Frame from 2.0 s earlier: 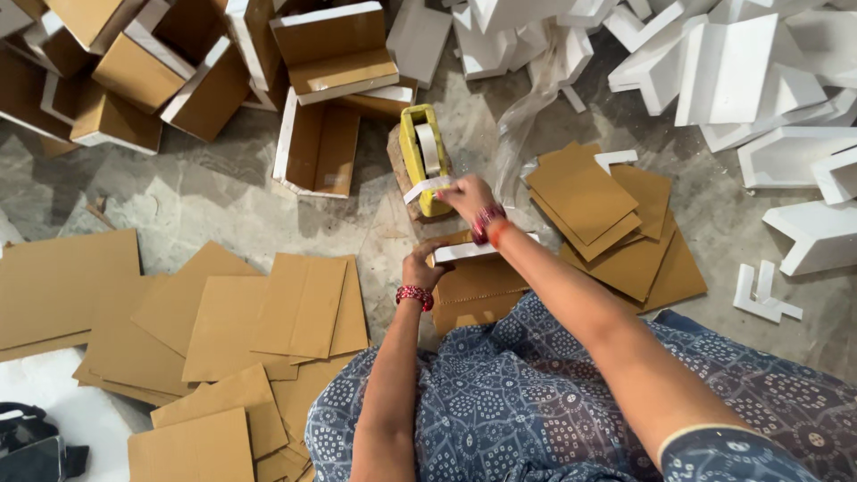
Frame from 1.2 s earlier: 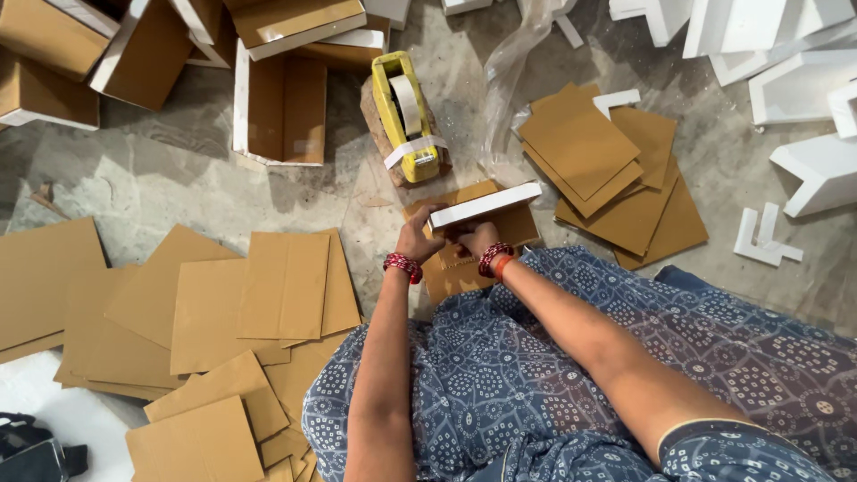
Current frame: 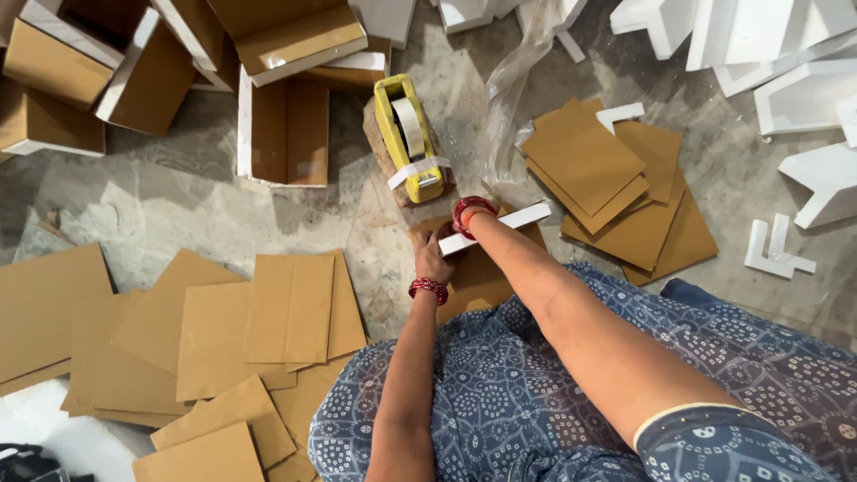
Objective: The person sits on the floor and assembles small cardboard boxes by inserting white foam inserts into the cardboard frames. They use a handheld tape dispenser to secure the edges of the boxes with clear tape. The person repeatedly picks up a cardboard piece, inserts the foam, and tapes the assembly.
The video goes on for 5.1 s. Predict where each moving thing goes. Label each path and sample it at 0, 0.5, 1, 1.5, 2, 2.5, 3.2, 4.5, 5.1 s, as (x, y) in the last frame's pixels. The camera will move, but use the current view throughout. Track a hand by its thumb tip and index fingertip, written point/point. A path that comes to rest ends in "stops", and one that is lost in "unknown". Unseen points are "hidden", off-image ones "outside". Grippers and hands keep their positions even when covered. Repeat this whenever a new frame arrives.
white foam corner piece lined with cardboard: (493, 246) (496, 252) (442, 255) (424, 252) (424, 258) (426, 256) (424, 250) (480, 238) (489, 233)
left hand: (462, 252)/(448, 226) (462, 250)/(444, 229) (437, 234)/(431, 216) (439, 238)/(439, 215) (443, 240)/(444, 220) (443, 244)/(444, 221) (446, 236)/(437, 219) (448, 242)/(438, 221) (448, 237)/(444, 214)
right hand: (451, 225)/(459, 219) (479, 252)/(476, 230) (490, 263)/(513, 256) (424, 159)/(434, 164) (461, 241)/(460, 240) (473, 229)/(472, 227) (443, 220)/(455, 215) (419, 157)/(428, 158) (453, 249)/(452, 252)

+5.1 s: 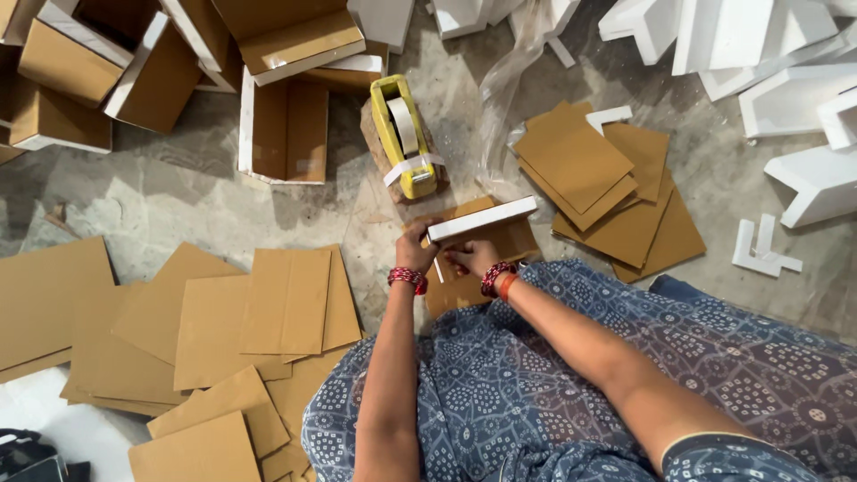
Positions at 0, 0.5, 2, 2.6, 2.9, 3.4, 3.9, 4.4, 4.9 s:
white foam corner piece lined with cardboard: (483, 234) (478, 242) (489, 289) hidden hidden hidden hidden hidden hidden
white L-shaped foam insert: (816, 183) (816, 183) (816, 183) (816, 183) (832, 186) (811, 190) (711, 159) (549, 236) (535, 260)
left hand: (442, 240)/(438, 217) (433, 241)/(432, 231) (429, 291)/(427, 260) (426, 280)/(404, 243) (442, 291)/(407, 245) (444, 286)/(404, 227) (440, 292)/(403, 253) (418, 284)/(409, 263) (440, 284)/(437, 228)
right hand: (449, 252)/(449, 255) (461, 254)/(465, 254) (489, 273)/(485, 274) outside (803, 224)/outside (759, 215)/(778, 196) (759, 169)/(764, 142) (607, 218)/(587, 185) (557, 255)/(521, 224)

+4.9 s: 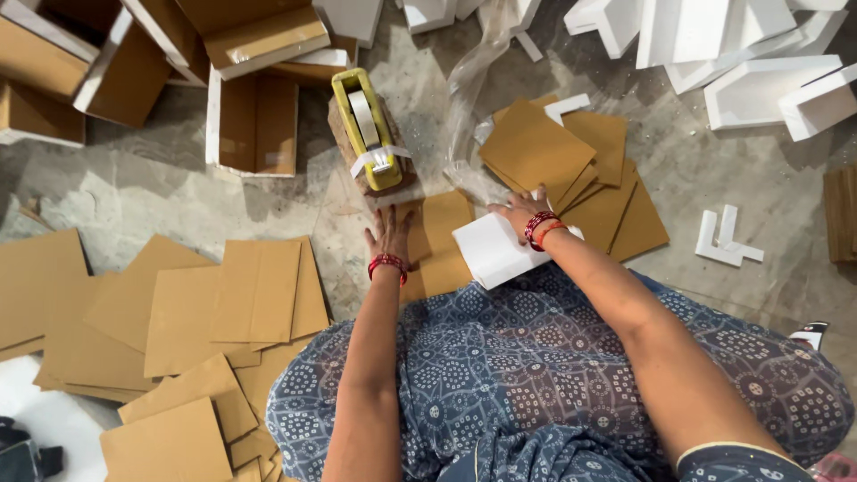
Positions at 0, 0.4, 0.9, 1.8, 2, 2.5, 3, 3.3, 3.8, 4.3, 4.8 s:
white L-shaped foam insert: (506, 246) (520, 241) (445, 270) (437, 249) (436, 250) (446, 242) (445, 242) (442, 237) (424, 244) (437, 232) (436, 228)
brown cardboard sheet: (536, 150) (536, 150) (536, 150) (536, 150) (536, 150) (542, 153) (553, 160) (486, 212) (461, 227) (455, 246) (453, 242)
creased brown cardboard sheet: (435, 244) (435, 244) (423, 228) (412, 208) stops
left hand: (411, 269)/(410, 212) (391, 236)/(397, 219) (394, 228)/(387, 211) (407, 246)/(405, 226) (405, 247)/(406, 225) (409, 243)/(409, 224) (407, 247)/(405, 228) (415, 243)/(403, 226) (426, 236)/(407, 216) (430, 229)/(412, 218) (436, 269)/(409, 223)
right hand: (527, 241)/(494, 210) (545, 221)/(541, 196) (469, 253)/(454, 250) (430, 226)/(421, 212) (432, 233)/(419, 202) (557, 181)/(566, 127) (568, 178)/(582, 169) (477, 246)/(488, 218) (473, 227)/(468, 205) (487, 242)/(486, 223) (472, 238)/(482, 221)

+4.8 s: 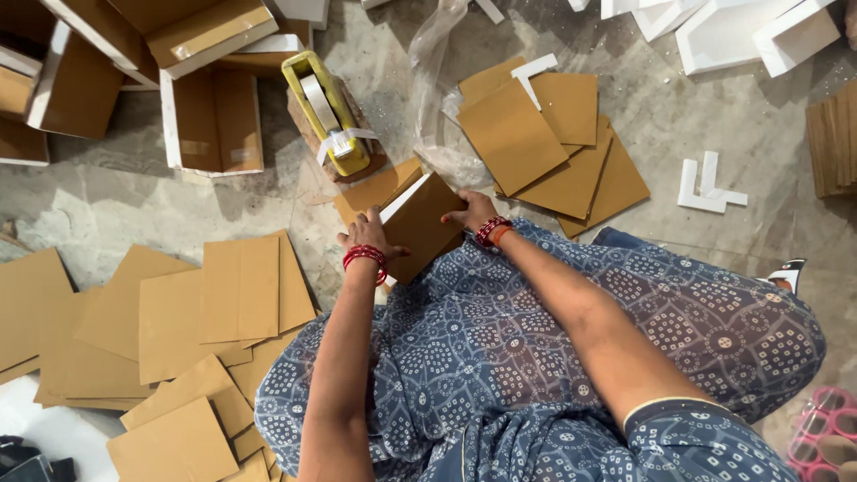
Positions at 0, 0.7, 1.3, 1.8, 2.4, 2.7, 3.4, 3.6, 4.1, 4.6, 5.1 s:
white L-shaped foam insert: (406, 214) (407, 216) (399, 226) (411, 225) (381, 232) (384, 227) (392, 219) (385, 231) (376, 222) stops
brown cardboard sheet: (423, 226) (421, 234) (419, 243) (424, 247) (396, 255) (403, 247) (408, 244) (410, 251) (399, 234) (400, 238) (394, 235)
creased brown cardboard sheet: (376, 195) (376, 195) (382, 194) (396, 198) (374, 207) (376, 202) hidden hidden hidden hidden hidden
left hand: (409, 255)/(376, 213) (374, 227)/(374, 212) (377, 228)/(376, 211) (392, 235)/(387, 215) (394, 220)/(384, 200) (391, 225)/(384, 205) (396, 225)/(391, 196) (398, 234)/(390, 206) (384, 220)/(378, 199) stops
right hand: (443, 220)/(453, 201) (446, 209)/(445, 178) (416, 196)/(404, 198) (414, 198)/(398, 195) (396, 203)/(396, 204) (385, 196)/(378, 186) (398, 190)/(399, 183) (409, 202)/(403, 197) (404, 188)/(400, 186) (369, 141)/(376, 137) (411, 198)/(412, 199)

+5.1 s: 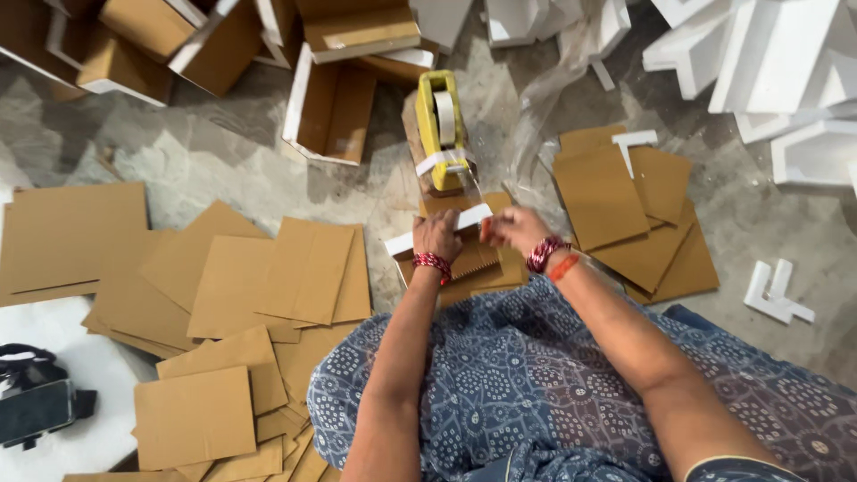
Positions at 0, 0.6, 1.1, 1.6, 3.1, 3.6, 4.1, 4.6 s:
white L-shaped foam insert: (442, 240) (449, 245) (448, 244) (449, 250) (507, 236) (508, 231) (504, 233) (506, 245)
brown cardboard sheet: (458, 256) (458, 264) (466, 260) (465, 265) (508, 257) (513, 253) (500, 258) (498, 271)
left hand: (456, 234)/(458, 215) (455, 239)/(460, 224) (459, 240)/(463, 220) (466, 244)/(463, 227) (468, 238)/(465, 217) (480, 237)/(466, 219) (465, 242)/(459, 220) (479, 242)/(463, 223)
right hand: (488, 226)/(486, 228) (490, 237)/(501, 231) (470, 190)/(466, 192) (487, 226)/(494, 222) (480, 247)/(478, 248) (477, 246)/(474, 251) (463, 189)/(465, 190) (459, 228)/(476, 221)

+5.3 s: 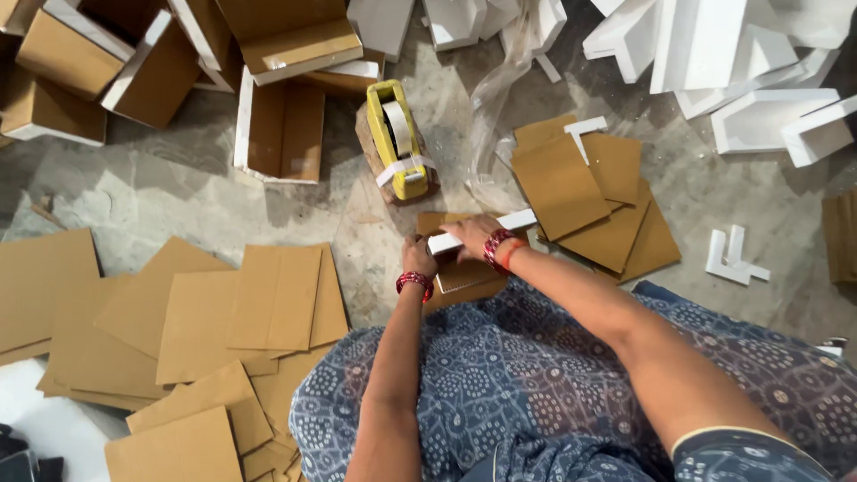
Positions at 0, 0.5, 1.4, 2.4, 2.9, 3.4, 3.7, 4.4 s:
white L-shaped foam insert: (481, 244) (452, 236) (415, 242) (412, 251) (416, 248) (427, 239) (464, 226) (475, 224)
brown cardboard sheet: (474, 265) (453, 243) (426, 259) (429, 263) (434, 260) (432, 258) (465, 245) (479, 241)
left hand: (435, 245)/(433, 233) (436, 219)/(408, 191) (423, 231)/(432, 212) (423, 238)/(426, 220) (429, 241)/(429, 221) (394, 242)/(389, 225) (433, 234)/(422, 211) (436, 229)/(434, 205)
right hand: (455, 255)/(451, 234) (466, 217)/(474, 215) (461, 236)/(459, 234) (420, 206)/(431, 209) (438, 209)/(442, 201) (465, 209)/(455, 199) (424, 150)/(421, 150) (443, 239)/(441, 242)

